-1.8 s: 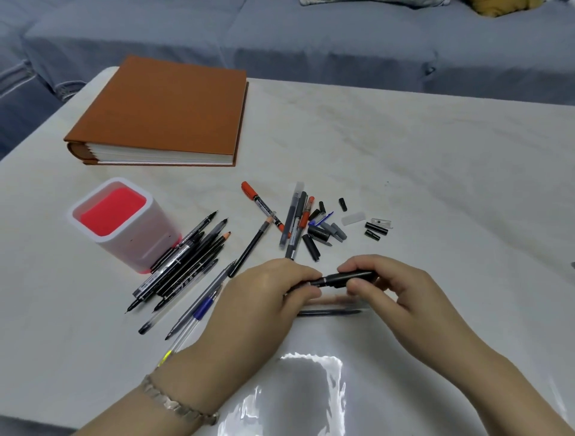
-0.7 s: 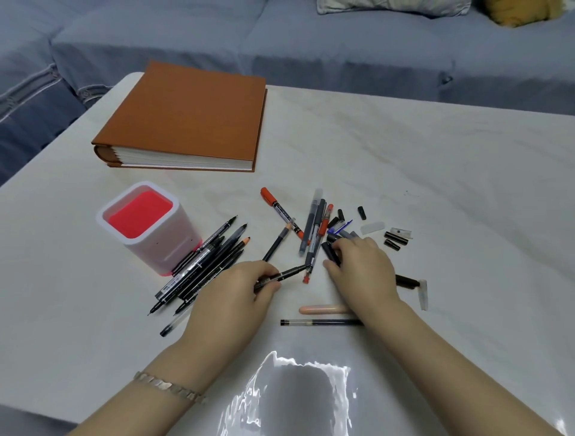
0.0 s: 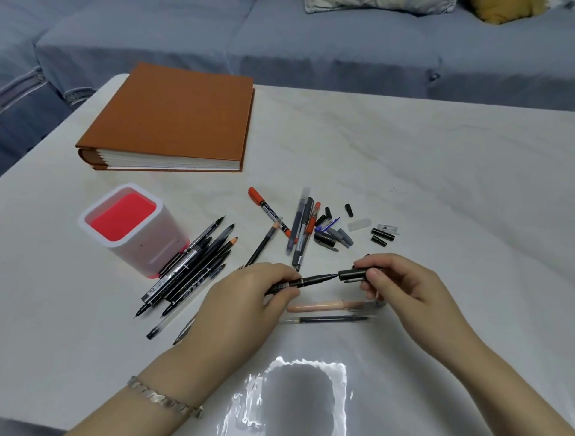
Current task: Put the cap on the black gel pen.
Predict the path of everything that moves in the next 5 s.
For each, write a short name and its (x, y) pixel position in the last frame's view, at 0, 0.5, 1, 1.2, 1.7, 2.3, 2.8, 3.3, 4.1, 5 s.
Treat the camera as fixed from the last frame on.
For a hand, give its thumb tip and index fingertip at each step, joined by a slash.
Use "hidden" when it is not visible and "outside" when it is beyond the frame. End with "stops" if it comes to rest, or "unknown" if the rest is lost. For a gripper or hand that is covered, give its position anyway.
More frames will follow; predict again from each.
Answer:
black twin-tip marker pen: (296, 284) (298, 284) (316, 296) (317, 302) (268, 259) (274, 254) (281, 257) (294, 276) (266, 261) (263, 252)
large black cap with clip: (356, 274) (355, 276) (342, 291) (338, 297) (226, 232) (230, 237) (235, 244) (248, 266) hidden (230, 273)
small black cap: (378, 241) (378, 241) (378, 241) (378, 241) (376, 241) (344, 273) (342, 269) (347, 284) (378, 261) (363, 251)
left hand: (299, 284)/(307, 275) (305, 285)/(312, 278) (324, 301)/(332, 312) (319, 301)/(336, 308) (260, 239)/(257, 242) (263, 240)/(253, 229) (270, 244)/(260, 237) (284, 267)/(273, 253) (246, 264)/(249, 276) (247, 262)/(252, 265)
right hand: (364, 270)/(352, 268) (362, 272)/(350, 271) (354, 288)/(336, 281) (344, 292)/(328, 284) (376, 235)/(377, 238) (339, 276)/(334, 272) (340, 271)/(332, 271) (342, 283)/(333, 287) (376, 265)/(366, 255) (321, 225)/(320, 227)

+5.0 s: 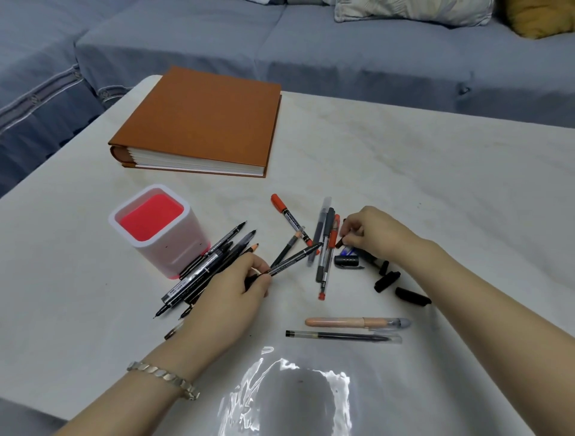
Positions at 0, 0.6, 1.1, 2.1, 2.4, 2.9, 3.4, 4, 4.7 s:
black twin-tip marker pen: (286, 263) (292, 262) (338, 289) (362, 315) (351, 326) (316, 276) (289, 264) (333, 280) (355, 307)
large black cap with clip: (252, 281) (254, 281) (292, 297) (302, 314) (303, 328) (279, 301) (259, 278) (299, 291) hidden
small black cap: (341, 243) (353, 240) (404, 279) (407, 305) (388, 320) (397, 261) hidden hidden (390, 261)
small black cap: (355, 227) (355, 227) (355, 227) (355, 227) (355, 227) (355, 227) (348, 222) (393, 263) (384, 294)
left hand: (269, 272)/(274, 276) (271, 272)/(277, 274) (316, 291)/(320, 290) (335, 318)/(338, 323) (344, 335)/(337, 334) (305, 280)/(308, 296) (290, 268)/(295, 269) (331, 284)/(340, 289) (345, 311)/(337, 310)
right hand: (343, 238)/(342, 239) (349, 240)/(355, 240) (401, 275)/(401, 270) (392, 304)/(395, 309) (366, 324)/(369, 323) (416, 267)/(394, 273) (338, 222)/(343, 219) (396, 260)/(391, 256) (380, 290)/(378, 292)

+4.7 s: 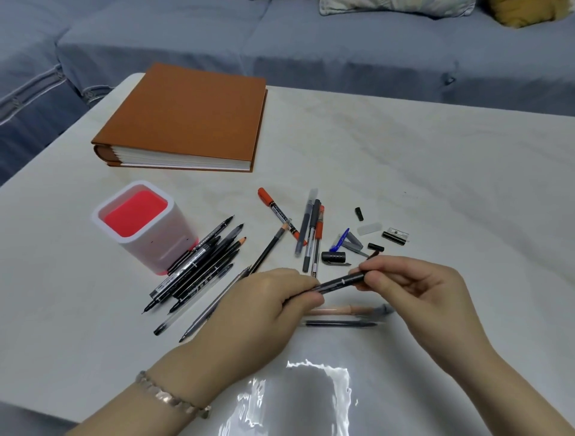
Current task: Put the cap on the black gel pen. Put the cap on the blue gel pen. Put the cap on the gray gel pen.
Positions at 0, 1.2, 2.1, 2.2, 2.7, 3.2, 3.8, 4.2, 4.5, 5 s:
black twin-tip marker pen: (328, 287) (330, 312) stops
small black cap: (361, 276) (290, 304) stops
blue gel pen: hidden (226, 304) (297, 280) (301, 284) (310, 297) (293, 304) (250, 307) stops
blue pen cap: (340, 240) (340, 240) (367, 259) (372, 261) (348, 280) (315, 287) (269, 273) stops
gray twin-tip pen: (212, 307) (212, 307) (212, 307) (212, 307) (212, 307) (212, 307) (229, 287) (240, 268) (261, 265) (292, 285)
gray pen cap: (352, 247) (352, 247) (352, 247) (352, 247) (352, 247) (352, 247) (352, 247) (350, 246) (350, 246) (367, 247)
left hand: (325, 295)/(319, 296) (228, 293)/(218, 301) (307, 283)/(324, 270) (309, 288)/(325, 269) (317, 301)/(327, 283) (286, 300)/(303, 306) (213, 312)/(213, 311) (242, 274)/(247, 276) (269, 273)/(280, 267) (299, 291)/(315, 287)
right hand: (361, 274)/(356, 276) (359, 292)/(350, 289) (363, 255)/(367, 235) (372, 257)/(375, 234) (349, 276)/(345, 263) (324, 286)/(316, 272) (353, 289)/(344, 283) (353, 238)/(348, 236) (347, 238)/(349, 237) (372, 238)/(372, 240)

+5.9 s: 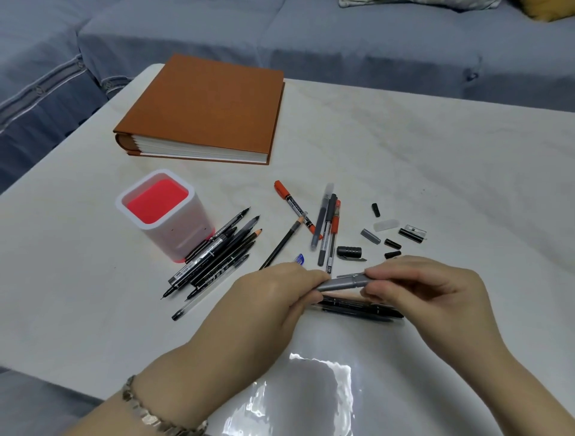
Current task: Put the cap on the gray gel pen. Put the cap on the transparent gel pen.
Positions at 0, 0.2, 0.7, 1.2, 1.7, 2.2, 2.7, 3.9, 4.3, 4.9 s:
gray twin-tip pen: (328, 285) (328, 288) (276, 241) (276, 245) (298, 253) (311, 266) (313, 290) (351, 307) stops
gray pen cap: (355, 280) (354, 283) (287, 212) (231, 227) (247, 234) (256, 249) (277, 273) (305, 309) stops
gray pen cap: (370, 236) (370, 236) (369, 235) (365, 241) (372, 277) (365, 282) (353, 308) (385, 304) stops
transparent gel pen: (205, 292) (205, 292) (205, 292) (205, 292) (205, 292) (205, 292) (205, 292) (241, 279) (249, 277) (337, 274)
long clear cap: (437, 292) (437, 292) (437, 292) (437, 292) (437, 292) (437, 292) (437, 292) hidden (436, 292) (411, 266)
left hand: (321, 289)/(334, 280) (319, 290)/(330, 288) (280, 248)/(286, 251) (277, 231)/(274, 221) (295, 241)/(280, 224) (312, 262)/(297, 253) (327, 297)/(316, 287) (234, 278)/(227, 279) (225, 298)/(218, 305) (350, 273)/(348, 271)
right hand: (364, 292)/(364, 278) (369, 292)/(361, 283) (376, 230)/(371, 221) (362, 243)/(358, 242) (372, 277)/(360, 272) (364, 284)/(346, 273) (350, 306)/(333, 305) (385, 279)/(381, 273) (431, 283)/(441, 294) (415, 263)/(399, 262)

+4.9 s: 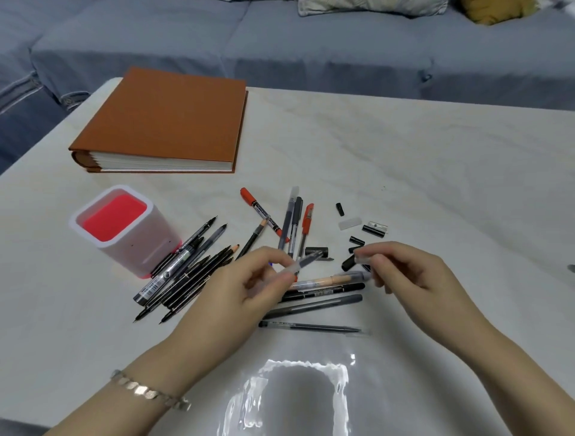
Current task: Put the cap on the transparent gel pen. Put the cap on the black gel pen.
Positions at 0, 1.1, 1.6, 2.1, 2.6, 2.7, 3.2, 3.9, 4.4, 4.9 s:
large black cap with clip: (349, 263) (349, 263) (349, 263) (349, 263) (349, 263) (349, 263) (349, 263) (350, 263) (333, 255) (339, 251)
transparent gel pen: (283, 274) (291, 273) (300, 279) (306, 284) (287, 286) (285, 287) (286, 306) (311, 315) stops
long clear cap: (363, 260) hidden hidden hidden hidden hidden (387, 263) stops
clear pen cap with clip: (377, 226) (377, 222) (357, 254) (340, 271) (322, 269) (320, 270) (334, 302) (351, 311) stops
black twin-tip marker pen: (191, 295) (191, 295) (191, 295) (191, 295) (191, 295) (191, 295) (191, 295) (202, 272) (186, 277) (218, 271)
left hand: (303, 272)/(303, 270) (299, 276)/(302, 280) (308, 280)/(313, 280) (312, 293)/(319, 281) (297, 291)/(305, 294) (295, 289)/(304, 296) (211, 289)/(209, 293) (212, 292)/(207, 289) (198, 282)/(189, 287) (258, 285)/(272, 267)
right hand: (368, 256)/(351, 257) (371, 226)/(365, 219) (361, 250)/(361, 243) (344, 272)/(345, 263) (327, 275)/(323, 270) (323, 276)/(323, 269) (335, 306)/(319, 297) (358, 259)/(340, 254) (332, 251)/(320, 242) (337, 250)/(323, 248)

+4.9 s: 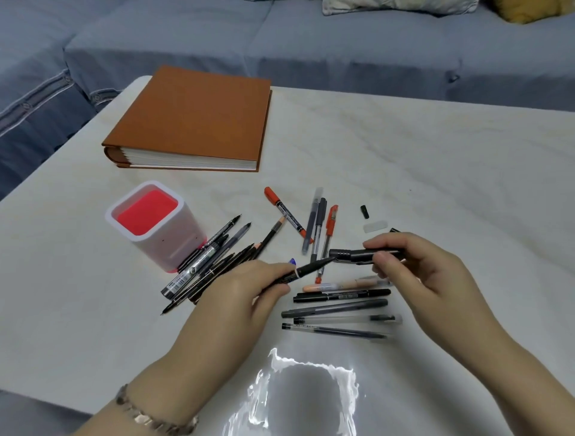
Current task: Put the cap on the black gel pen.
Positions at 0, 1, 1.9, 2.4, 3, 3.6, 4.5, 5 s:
large black cap with clip: (376, 256) (351, 305) (246, 247) (255, 250) (269, 252) (311, 299) (314, 313) (314, 313)
small black cap: (382, 253) (382, 253) (384, 253) (372, 273) (367, 280) (380, 295) (391, 310) (391, 310)
black twin-tip marker pen: (292, 275) (318, 306) (288, 261) (300, 260) (314, 265) (340, 301) (347, 312) (347, 312)
black pencil with orange tip: (229, 269) (229, 269) (229, 269) (229, 269) (229, 269) (229, 269) (246, 254) (349, 255)
left hand: (290, 286)/(302, 268) (323, 301)/(347, 287) (282, 248)/(274, 243) (291, 248)/(285, 243) (309, 259)/(302, 246) (248, 284)/(250, 273) (227, 283)/(222, 287) (306, 267)/(317, 269)
right hand: (371, 254)/(360, 252) (346, 303)/(330, 293) (385, 244)/(377, 247) (363, 276)/(359, 274) (359, 284)/(350, 281) (371, 306)/(359, 305) (371, 309)/(365, 297) (410, 262)/(416, 255)

